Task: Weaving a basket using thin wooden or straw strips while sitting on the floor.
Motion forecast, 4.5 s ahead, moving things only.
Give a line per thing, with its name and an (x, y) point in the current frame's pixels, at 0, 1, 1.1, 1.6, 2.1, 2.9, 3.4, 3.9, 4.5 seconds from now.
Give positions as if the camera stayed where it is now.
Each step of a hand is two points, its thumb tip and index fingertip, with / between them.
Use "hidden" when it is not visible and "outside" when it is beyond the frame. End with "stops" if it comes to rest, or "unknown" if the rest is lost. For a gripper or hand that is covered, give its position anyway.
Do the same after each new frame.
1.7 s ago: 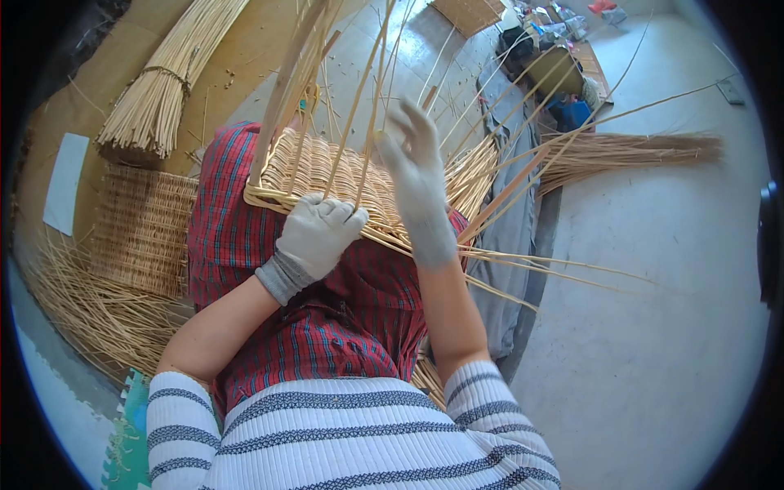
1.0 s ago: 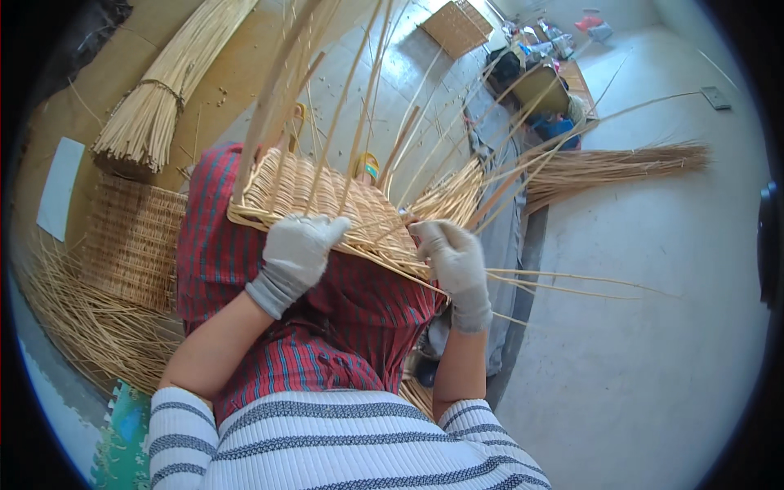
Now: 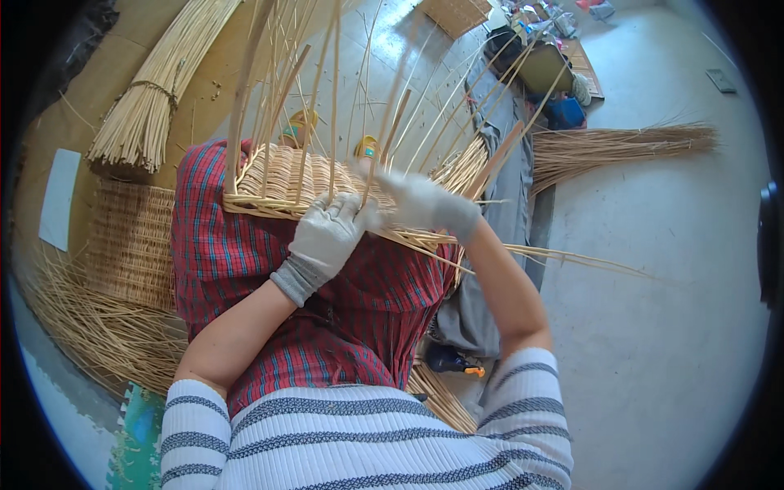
partly woven wicker basket: (318, 184) (336, 192) (331, 190) (325, 187) (321, 185) (324, 185) (326, 186) (327, 189) (320, 187)
left hand: (350, 227)/(362, 200) (349, 234)/(359, 214) (347, 235)/(352, 217) (346, 237)/(355, 213) (369, 235)/(388, 211) (366, 236)/(370, 225) (390, 241)/(402, 217) (392, 236)/(393, 227) (369, 229)/(380, 209)
right hand: (371, 198)/(363, 165) (399, 251)/(384, 242) (449, 238)/(434, 225) (415, 145)/(418, 136) (416, 218)/(421, 208) (478, 193)/(530, 183) (382, 102)/(384, 102) (444, 228)/(438, 221) (391, 196)/(424, 154)

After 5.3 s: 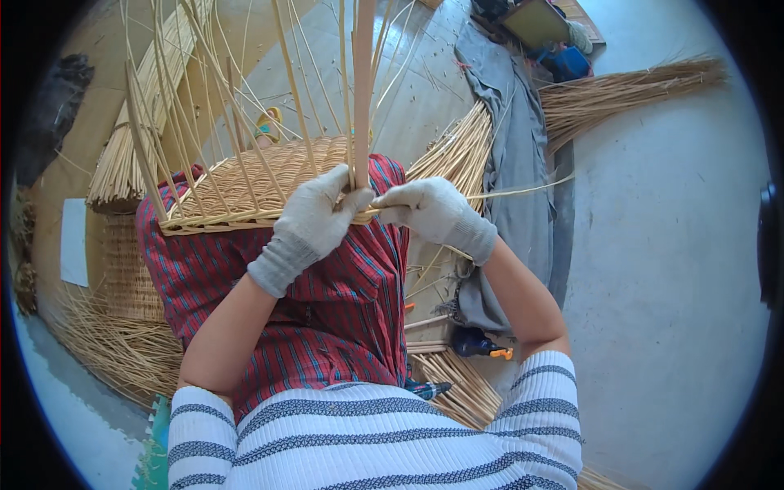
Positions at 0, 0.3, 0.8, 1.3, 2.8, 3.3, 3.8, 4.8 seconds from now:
partly woven wicker basket: (272, 181) (271, 173) (196, 196) (260, 233) (269, 195) (277, 202) (275, 198) (272, 198)
left hand: (368, 200)/(361, 187) (364, 215)/(364, 177) (303, 166)/(288, 155) (277, 364)/(268, 335) (217, 240)/(219, 224) (214, 247)/(219, 229) (218, 248)/(221, 230) (244, 240)/(226, 241)
right hand: (384, 222)/(380, 205) (372, 179)/(371, 115) (339, 188)/(364, 125) (402, 253)/(413, 243) (359, 145)/(348, 149) (301, 274)/(298, 257) (270, 252)/(270, 219) (234, 230)/(222, 215)

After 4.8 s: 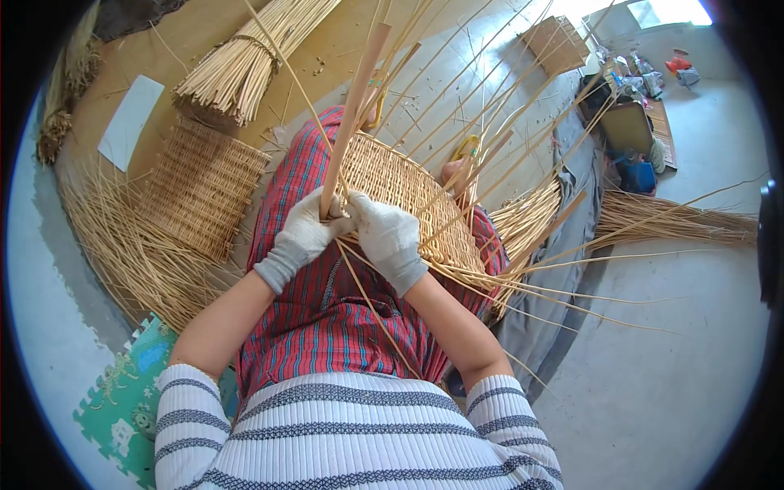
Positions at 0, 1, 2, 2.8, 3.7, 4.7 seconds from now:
partly woven wicker basket: (404, 202) (393, 199) (387, 196) (395, 200) (401, 200) (397, 195)
left hand: (354, 223)/(335, 216) (360, 212)/(332, 211) (364, 237)/(374, 227) (376, 243)/(386, 221) (386, 248)/(404, 235) (402, 256)/(412, 230)
right hand: (355, 212)/(350, 192) (451, 168)/(453, 149) (378, 210)/(370, 199) (367, 122)/(371, 119) (447, 305)/(460, 268) (435, 134)/(441, 108)

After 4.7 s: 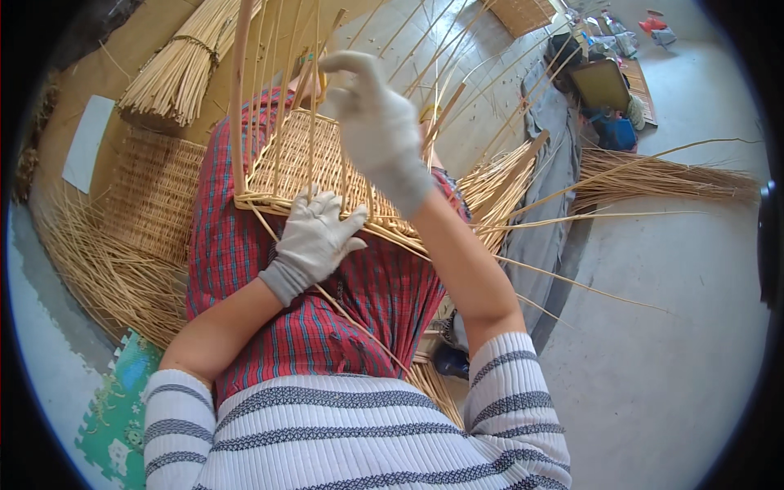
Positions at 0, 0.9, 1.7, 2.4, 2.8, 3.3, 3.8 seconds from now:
partly woven wicker basket: (337, 171) (328, 168) (365, 198) (304, 172) (331, 171) (324, 163) (321, 160)
tied bundle of pale willow rods: (190, 51) (190, 51) (218, 25) (158, 22) (158, 22) (186, 22) (203, 29)
left hand: (350, 237)/(358, 208) (377, 247)/(382, 237) (142, 82)/(140, 94) (192, 168)/(190, 160) (178, 120)/(178, 115) (136, 109)/(123, 122) (224, 126)/(203, 116)
right hand: (360, 97)/(360, 66) (388, 238)/(409, 200) (409, 263)/(418, 254) (356, 226)/(367, 195) (362, 230)/(377, 202) (360, 219)/(358, 210) (363, 215)/(357, 210)

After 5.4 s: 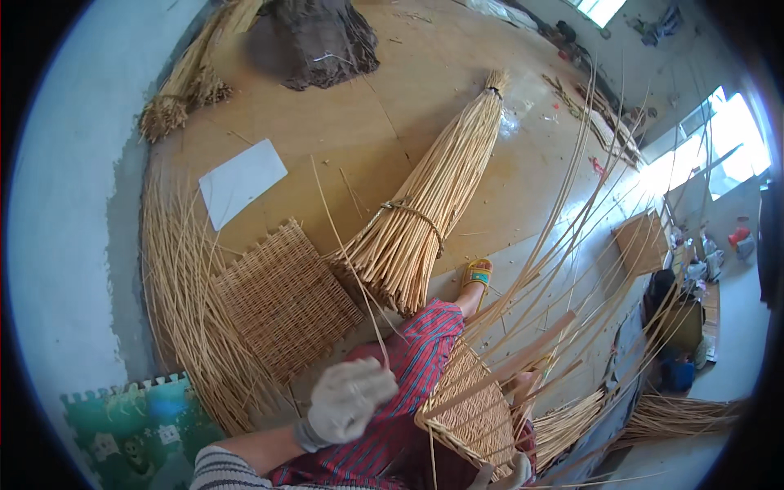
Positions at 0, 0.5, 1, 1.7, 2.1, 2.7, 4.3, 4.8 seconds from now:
partly woven wicker basket: (472, 410) (465, 428) stops
tied bundle of pale willow rods: (429, 202) (429, 202) (429, 202) (429, 202) (429, 202) (429, 202) (396, 171) (413, 200)
single long willow rod: (353, 269) (405, 336) (433, 426) outside hidden hidden hidden outside
left hand: (372, 398)/(394, 387) outside (393, 459)/(409, 447) (210, 367)/(211, 359) (218, 386)/(208, 380) (342, 365)/(348, 348) (340, 240)/(333, 237) outside
right hand: (487, 461)/(518, 451) (409, 458)/(461, 422) outside outside unknown

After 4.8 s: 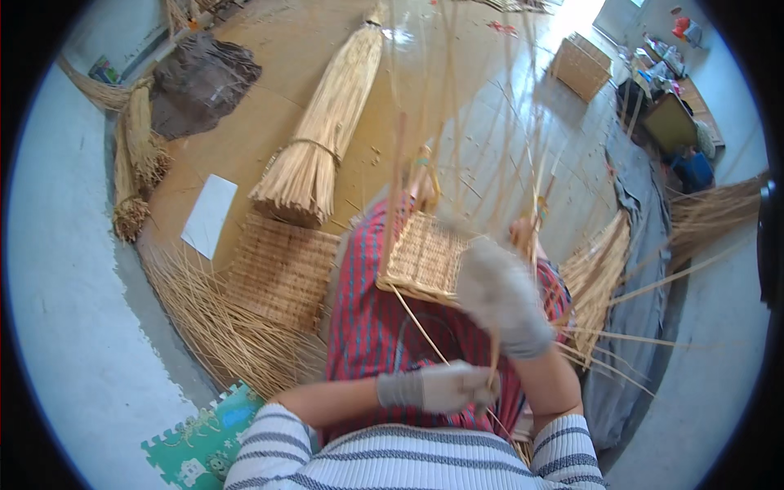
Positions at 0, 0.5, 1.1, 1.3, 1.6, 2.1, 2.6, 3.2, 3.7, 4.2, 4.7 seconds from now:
partly woven wicker basket: (443, 263) (475, 273) (468, 272) (466, 271) (465, 273) (481, 278) (478, 274) (469, 271) (464, 267) (462, 271) (468, 273)
single long willow rod: (495, 349) (638, 418) (585, 351) (582, 356) (582, 363) (622, 353) (613, 333) (624, 310) (642, 289) (642, 289) (631, 298)
left hand: (490, 395)/(488, 405) (473, 335)/(485, 317) (457, 347)/(463, 342) (451, 353)/(457, 347) (449, 352)/(455, 348) (462, 334)/(478, 313) (472, 323)/(481, 301) (475, 308)/(477, 301) (489, 327)/(505, 304) (503, 321)/(508, 310) (503, 317)/(503, 313)
right hand: (495, 266)/(474, 275) (673, 409)/(673, 403) (541, 350)/(542, 348) (546, 358)/(546, 355) (521, 363)/(525, 363) (511, 332)/(512, 330) (526, 330)/(525, 319) (582, 310)/(606, 294) (519, 202)/(520, 185) (525, 234)/(523, 225) (596, 302)/(611, 274)

